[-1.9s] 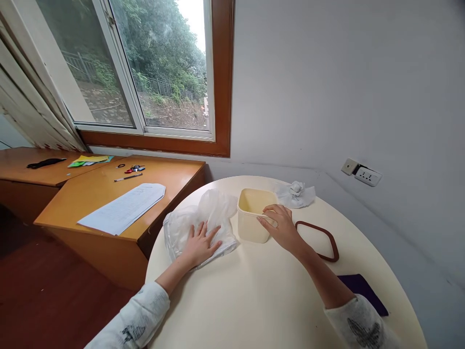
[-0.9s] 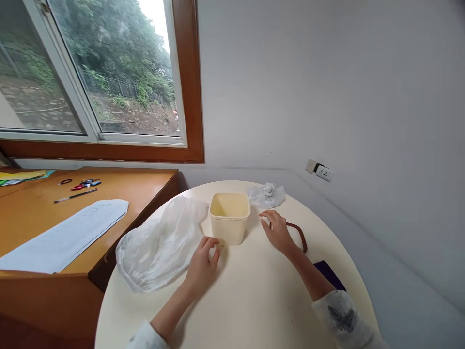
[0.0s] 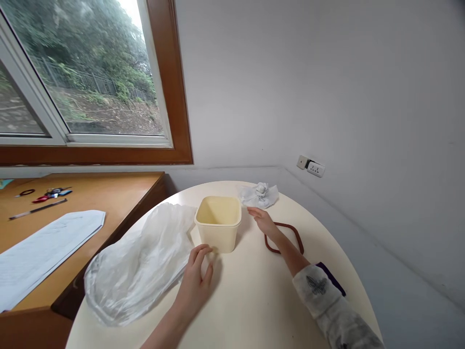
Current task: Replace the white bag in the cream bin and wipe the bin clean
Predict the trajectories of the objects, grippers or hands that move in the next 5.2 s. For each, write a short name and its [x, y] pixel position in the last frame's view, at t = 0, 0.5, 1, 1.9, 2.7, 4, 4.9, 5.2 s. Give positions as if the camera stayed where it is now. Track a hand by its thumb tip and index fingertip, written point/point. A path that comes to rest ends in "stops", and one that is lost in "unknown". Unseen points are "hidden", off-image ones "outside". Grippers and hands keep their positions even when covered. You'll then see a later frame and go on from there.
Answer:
white bag with paper scraps: [259, 196] [259, 196] [259, 196] [255, 194] [259, 186] [224, 294] [224, 303] [229, 311]
left hand: [211, 261]/[214, 251] [214, 263]/[212, 240] [209, 262]/[212, 261] [220, 272]/[218, 245] [219, 270]/[217, 242] [216, 266]/[223, 257] [224, 274]/[227, 279] [226, 273]/[228, 266]
right hand: [257, 219]/[246, 208] [247, 229]/[237, 222] [265, 202]/[260, 197] [261, 195]/[261, 191] [275, 173]/[276, 170] [233, 277]/[230, 264] [231, 277]/[231, 269] [235, 282]/[237, 278]

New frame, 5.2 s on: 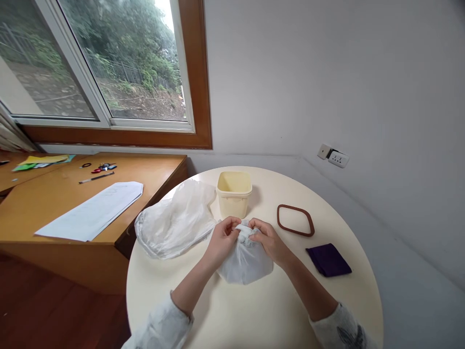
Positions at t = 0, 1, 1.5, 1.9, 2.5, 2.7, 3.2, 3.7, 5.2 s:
white bag with paper scraps: [244, 257] [239, 251] [241, 250] [236, 254] [245, 235] [245, 232] [246, 264] [249, 263] [236, 184]
left hand: [242, 231]/[244, 227] [234, 216]/[232, 217] [232, 220]/[236, 215] [230, 214]/[236, 215] [222, 210]/[226, 209] [226, 212]/[222, 220] [224, 238]/[234, 218] [241, 251]/[246, 245] [232, 168]/[228, 174]
right hand: [250, 237]/[252, 234] [252, 243]/[248, 223] [279, 215]/[275, 203] [248, 242]/[243, 236] [260, 223]/[267, 229] [266, 218]/[264, 221] [271, 270]/[274, 222] [281, 268]/[281, 266] [247, 162]/[245, 160]

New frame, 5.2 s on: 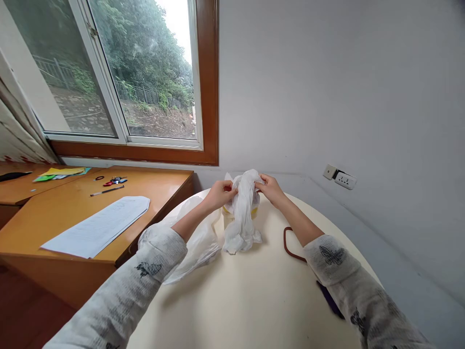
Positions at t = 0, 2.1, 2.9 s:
cream plastic bin: [232, 214] [232, 214] [240, 219]
white bag with paper scraps: [243, 207] [235, 232] [239, 233]
left hand: [239, 190]/[235, 195] [234, 210]/[230, 214] [235, 225]/[231, 221]
right hand: [255, 184]/[252, 181] [243, 209]/[244, 209] [254, 227]/[253, 218]

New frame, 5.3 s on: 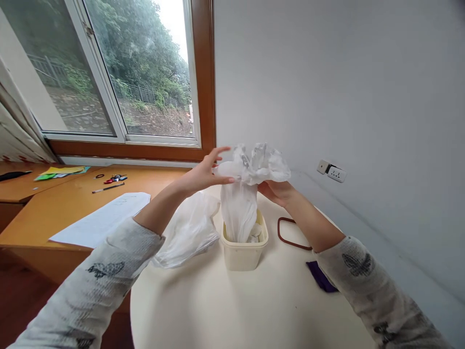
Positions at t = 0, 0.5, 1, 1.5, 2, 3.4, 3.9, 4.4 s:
white bag with paper scraps: [244, 192] [242, 192] [242, 256] [242, 246] [248, 253] [240, 235] [247, 240] [246, 252]
left hand: [233, 180]/[231, 158] [206, 178]/[189, 177] [199, 277]/[191, 256] [218, 264]/[228, 262] [217, 210]/[214, 223] [216, 211]/[220, 201] [227, 230]/[228, 235] [229, 282]/[232, 289]
right hand: [252, 171]/[246, 166] [283, 171]/[281, 168] [306, 241]/[302, 249] [276, 266]/[267, 255] [285, 210]/[282, 216] unknown

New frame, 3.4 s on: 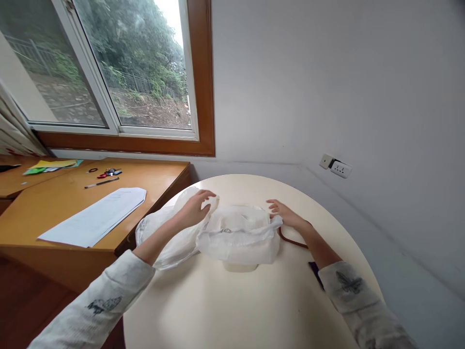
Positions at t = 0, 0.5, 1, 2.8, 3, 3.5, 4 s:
white bag with paper scraps: [239, 236] [247, 245] [246, 255] [246, 253] [247, 257] stops
left hand: [214, 210]/[218, 199] [226, 235]/[226, 240] [227, 289]/[230, 296] [215, 219]/[221, 213] [243, 241]/[235, 251] [256, 268]/[234, 260] [244, 260]/[240, 258]

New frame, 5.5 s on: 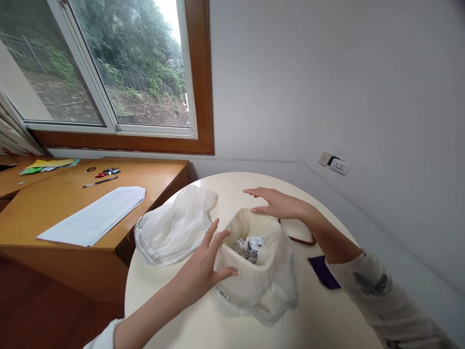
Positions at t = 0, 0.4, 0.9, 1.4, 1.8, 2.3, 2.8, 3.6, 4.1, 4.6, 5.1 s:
white bag with paper scraps: [256, 263] [256, 263] [256, 263] [256, 263] [256, 263] [265, 255] [265, 254] [255, 261] stops
brown bin rim ring: [298, 230] [298, 230] [298, 223] [296, 210] [293, 220] [294, 221] [296, 206] [266, 217] [253, 220] [250, 232] [257, 229]
left hand: [235, 269]/[232, 237] [243, 267]/[228, 227] [244, 270]/[225, 229] [236, 278]/[224, 230] [229, 227]/[236, 230] [283, 275]/[257, 271] [283, 272]/[262, 266] [234, 219]/[233, 195] [231, 211]/[232, 192] [231, 203]/[236, 195] [240, 218]/[242, 200]
right hand: [254, 210]/[245, 192] [298, 231]/[293, 225] [305, 235]/[302, 239] [304, 221]/[299, 221] [299, 229]/[296, 232] [298, 233]/[296, 237] [301, 221]/[297, 221] [280, 238]/[268, 237] [273, 248]/[262, 250] [277, 249]/[268, 248] [258, 254]/[253, 252]

